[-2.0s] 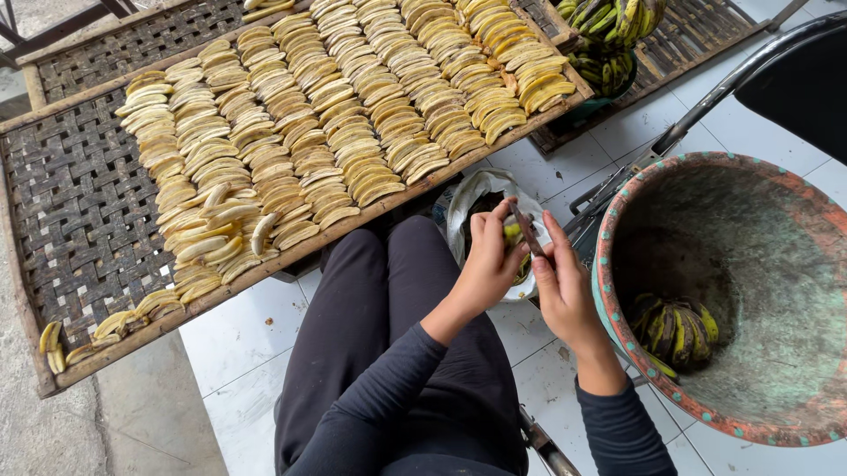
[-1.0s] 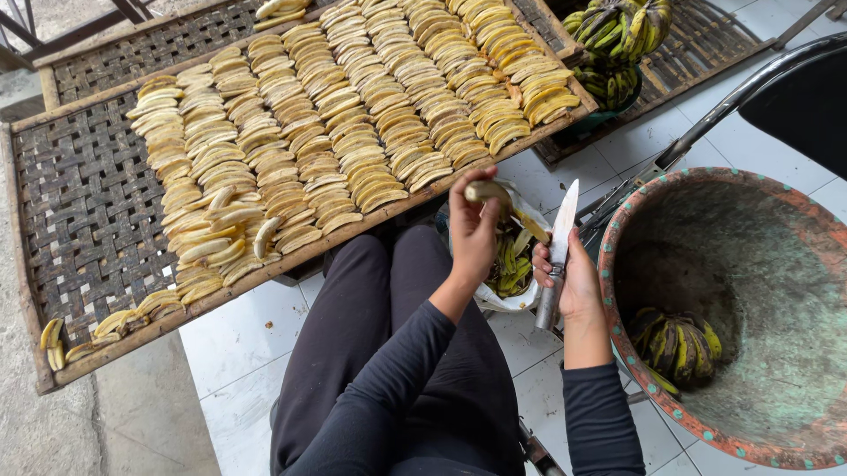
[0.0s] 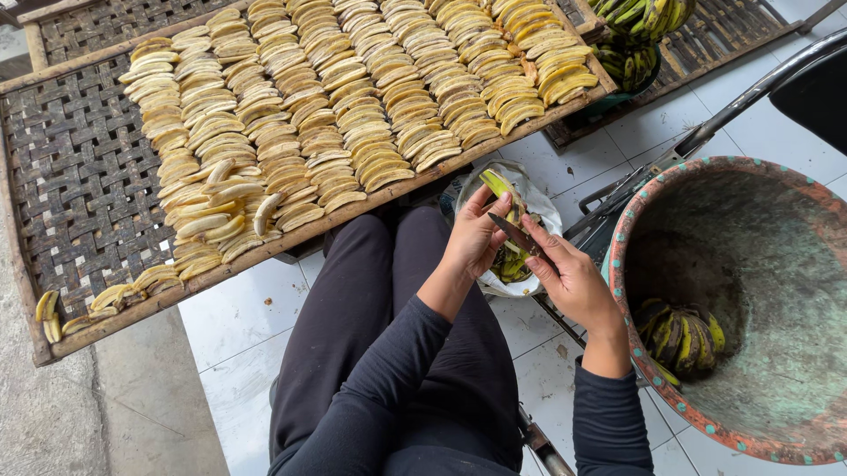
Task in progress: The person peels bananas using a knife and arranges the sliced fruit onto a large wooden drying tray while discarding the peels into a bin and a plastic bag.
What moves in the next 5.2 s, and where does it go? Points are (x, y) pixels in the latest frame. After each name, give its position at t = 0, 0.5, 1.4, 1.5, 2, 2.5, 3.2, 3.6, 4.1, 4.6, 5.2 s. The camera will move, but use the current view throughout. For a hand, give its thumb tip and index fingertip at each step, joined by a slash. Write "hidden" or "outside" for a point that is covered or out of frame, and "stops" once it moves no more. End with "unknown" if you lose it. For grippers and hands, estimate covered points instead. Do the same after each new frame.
metal knife: (521, 238) (577, 211) (543, 231) (548, 231) (592, 219) (552, 231) (511, 250) (479, 257) (479, 258) (496, 240) (516, 223)
small banana: (503, 194) (507, 236) (505, 231) (506, 231) (480, 224) (509, 238) (488, 235) (470, 219) (468, 222) (495, 245) (479, 241)
left hand: (505, 197)/(508, 182) (501, 229)/(523, 217) (523, 221)/(515, 213) (524, 227)/(518, 211) (480, 213)/(487, 204) (503, 234)/(525, 225) (473, 202)/(482, 195) (449, 185)/(467, 180) (444, 184)/(459, 179) (479, 207)/(498, 207) (476, 213)/(493, 210)
right hand: (527, 260)/(525, 221) (583, 213)/(580, 186) (525, 225)/(518, 230) (532, 225)/(523, 230) (564, 217)/(556, 220) (529, 234)/(523, 219) (488, 253)/(501, 237) (490, 278)/(486, 240) (487, 276)/(482, 237) (505, 261)/(501, 226) (528, 250)/(530, 202)

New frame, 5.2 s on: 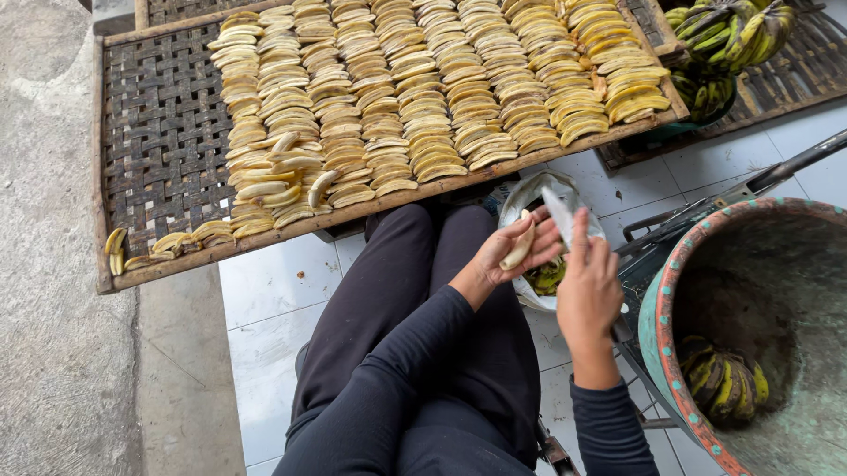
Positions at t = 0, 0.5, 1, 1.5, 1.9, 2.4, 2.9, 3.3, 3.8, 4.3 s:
metal knife: (566, 227) outside outside outside outside (670, 280) (574, 225) (592, 243) (577, 255) (563, 246)
small banana: (521, 242) (296, 119) (342, 158) stops
small banana: (700, 409) (700, 409) (700, 409) (739, 388) (771, 370) (610, 218) (567, 230) (573, 239) (515, 191) (542, 211)
left hand: (524, 213)/(542, 212) (320, 120)/(302, 93) (718, 337)/(760, 329) (702, 418)/(703, 419) (744, 391)/(776, 394) (623, 221)/(627, 192) (555, 234)/(564, 204) (558, 247)/(576, 222) (517, 194)/(509, 174) (553, 210)/(550, 206)
right hand: (575, 257)/(586, 208) outside outside outside outside (691, 273)/(661, 246) (569, 248)/(585, 215) (599, 238)/(579, 236) (584, 245)/(579, 252) (569, 269)/(577, 228)

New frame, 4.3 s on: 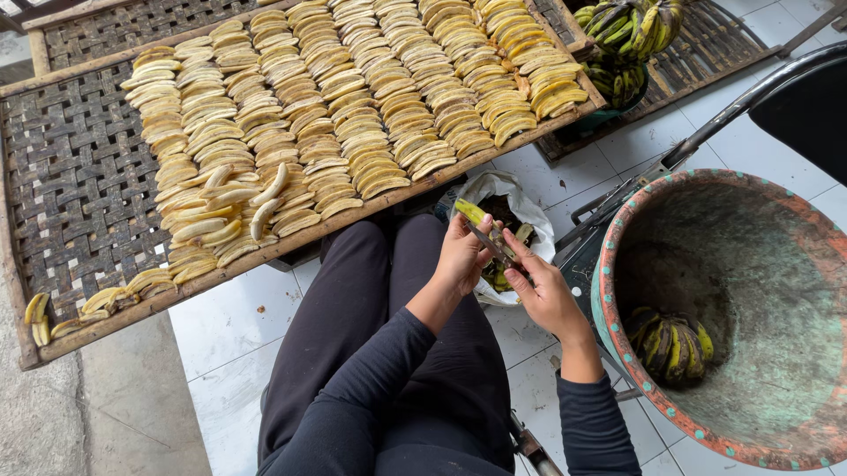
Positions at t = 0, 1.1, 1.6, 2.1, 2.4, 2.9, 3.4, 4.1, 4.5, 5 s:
metal knife: (498, 251) (510, 237) (530, 254) (534, 241) (543, 241) (540, 241) (565, 233) (547, 231) (548, 240) (468, 267)
small banana: (476, 218) (487, 218) (494, 242) (500, 239) (510, 242) (504, 244) (477, 224) (489, 231) (503, 245) (447, 227)
left hand: (486, 216)/(484, 212) (494, 225)/(498, 210) (490, 227)/(509, 218) (485, 230)/(498, 218) (493, 230)/(500, 216) (508, 242)/(505, 218) (478, 222)/(483, 203) (483, 226)/(487, 211) (489, 230)/(496, 227) (416, 196)/(440, 186)
right hand: (506, 272)/(508, 232) (522, 265)/(514, 236) (535, 232)/(542, 216) (519, 238)/(511, 244) (528, 237)/(515, 243) (523, 238)/(512, 242) (549, 228)/(541, 231) (524, 238)/(525, 236) (516, 245)/(520, 232) (474, 285)/(470, 245)

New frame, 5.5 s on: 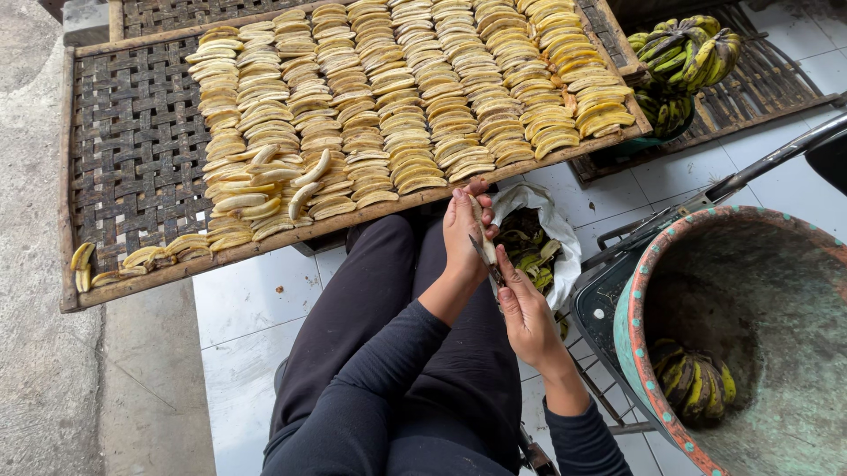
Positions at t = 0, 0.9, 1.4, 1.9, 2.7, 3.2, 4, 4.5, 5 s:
metal knife: (492, 267) (513, 232) (798, 301) (738, 364) (723, 344) (836, 340) (579, 301) (567, 296) (574, 279)
small banana: (482, 230) (506, 248) (343, 167) (347, 155) stops
small banana: hidden hidden hidden hidden (719, 366) (784, 334) (557, 270) stops
left hand: (457, 190)/(483, 186) (516, 226)/(526, 223) (352, 160)/(348, 177) (406, 166)/(402, 149) (438, 174)/(438, 161) (541, 232)/(540, 211) (571, 269)/(558, 250) (560, 263)/(566, 276) (562, 270)/(564, 265)
right hand: (499, 286)/(499, 250) (518, 264)/(526, 225) (769, 317)/(799, 311) (727, 369)/(735, 359) (710, 363)/(720, 347) (803, 336)/(799, 315) (576, 318)/(600, 279) (571, 318)/(590, 277) (577, 286)/(579, 275)

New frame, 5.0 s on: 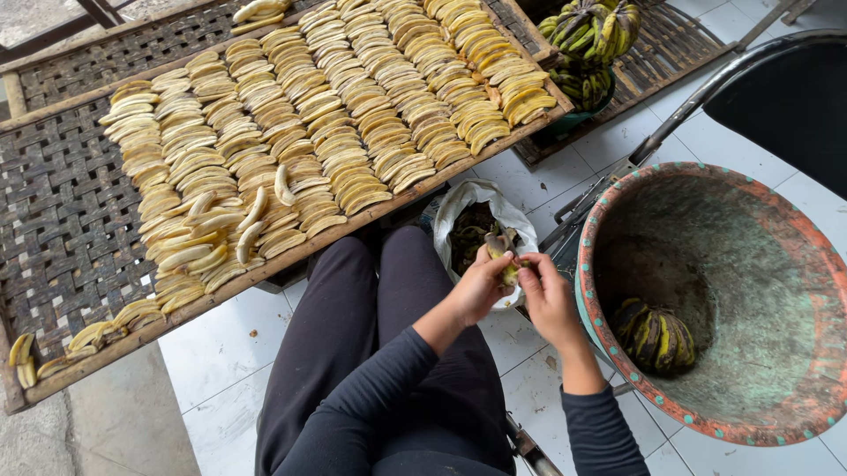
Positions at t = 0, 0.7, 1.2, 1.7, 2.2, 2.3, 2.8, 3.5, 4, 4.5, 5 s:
metal knife: (519, 262) (486, 265) (493, 228) (499, 236) (486, 240) (509, 235) (485, 238) (515, 252) (517, 249) (524, 248) (534, 240)
small banana: (502, 258) (477, 251) (480, 250) (479, 255) (471, 253) (474, 256) (486, 246) (483, 249) (493, 257) (485, 258) (464, 259)
left hand: (508, 256)/(510, 250) (458, 229)/(490, 244) (469, 235)/(488, 249) (471, 242)/(489, 247) (466, 237)/(481, 249) (467, 241)/(484, 248) (485, 241)/(494, 237) (482, 239)/(488, 231) (481, 242)/(494, 240) (487, 245)/(485, 226) (458, 230)/(470, 225)
right hand: (522, 267)/(522, 257) (495, 279)/(491, 243) (507, 254)/(501, 226) (503, 248)/(516, 208) (496, 257)/(490, 229) (515, 241)/(514, 213) (494, 255)/(502, 220) (511, 242)/(511, 216) (507, 243)/(503, 249) (510, 243)/(499, 246) (524, 236)/(518, 243)

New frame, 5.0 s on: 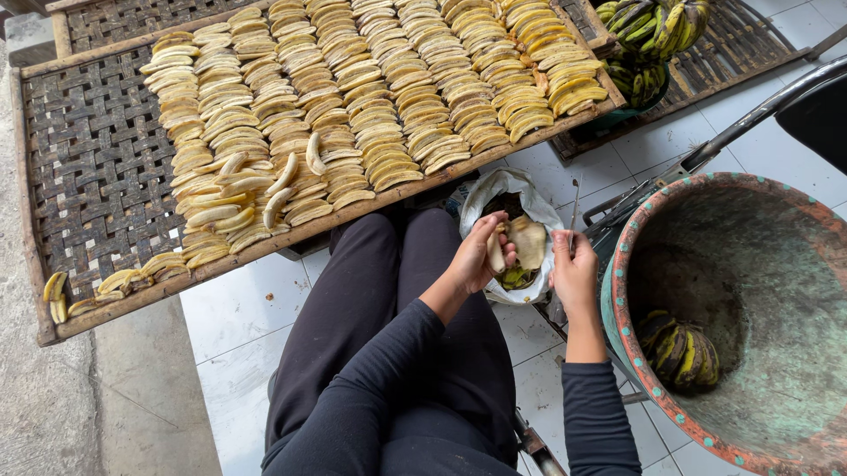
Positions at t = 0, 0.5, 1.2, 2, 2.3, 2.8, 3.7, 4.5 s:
metal knife: (572, 238) (585, 246) (516, 260) (566, 262) (575, 241) (558, 240) (508, 262) (520, 245)
small banana: (495, 250) (546, 236) (508, 238) (506, 247) (504, 255) (505, 258) (498, 239) (515, 250)
banana peel: (528, 243) (546, 252) (582, 270) (589, 270) hidden hidden hidden hidden
left hand: (492, 220)/(504, 216) (561, 205)/(572, 200) (499, 203)/(515, 203) (506, 221)/(518, 216) (514, 215)/(528, 212) (514, 210)/(540, 225) (488, 206)/(497, 210) (501, 211)/(519, 216)
right hand: (561, 233)/(554, 239) (571, 239)/(565, 233) (522, 274)/(521, 238) (564, 274)/(576, 268) (564, 245)/(582, 237) (531, 242)/(531, 241) (511, 273)/(508, 243) (522, 258)/(520, 225)

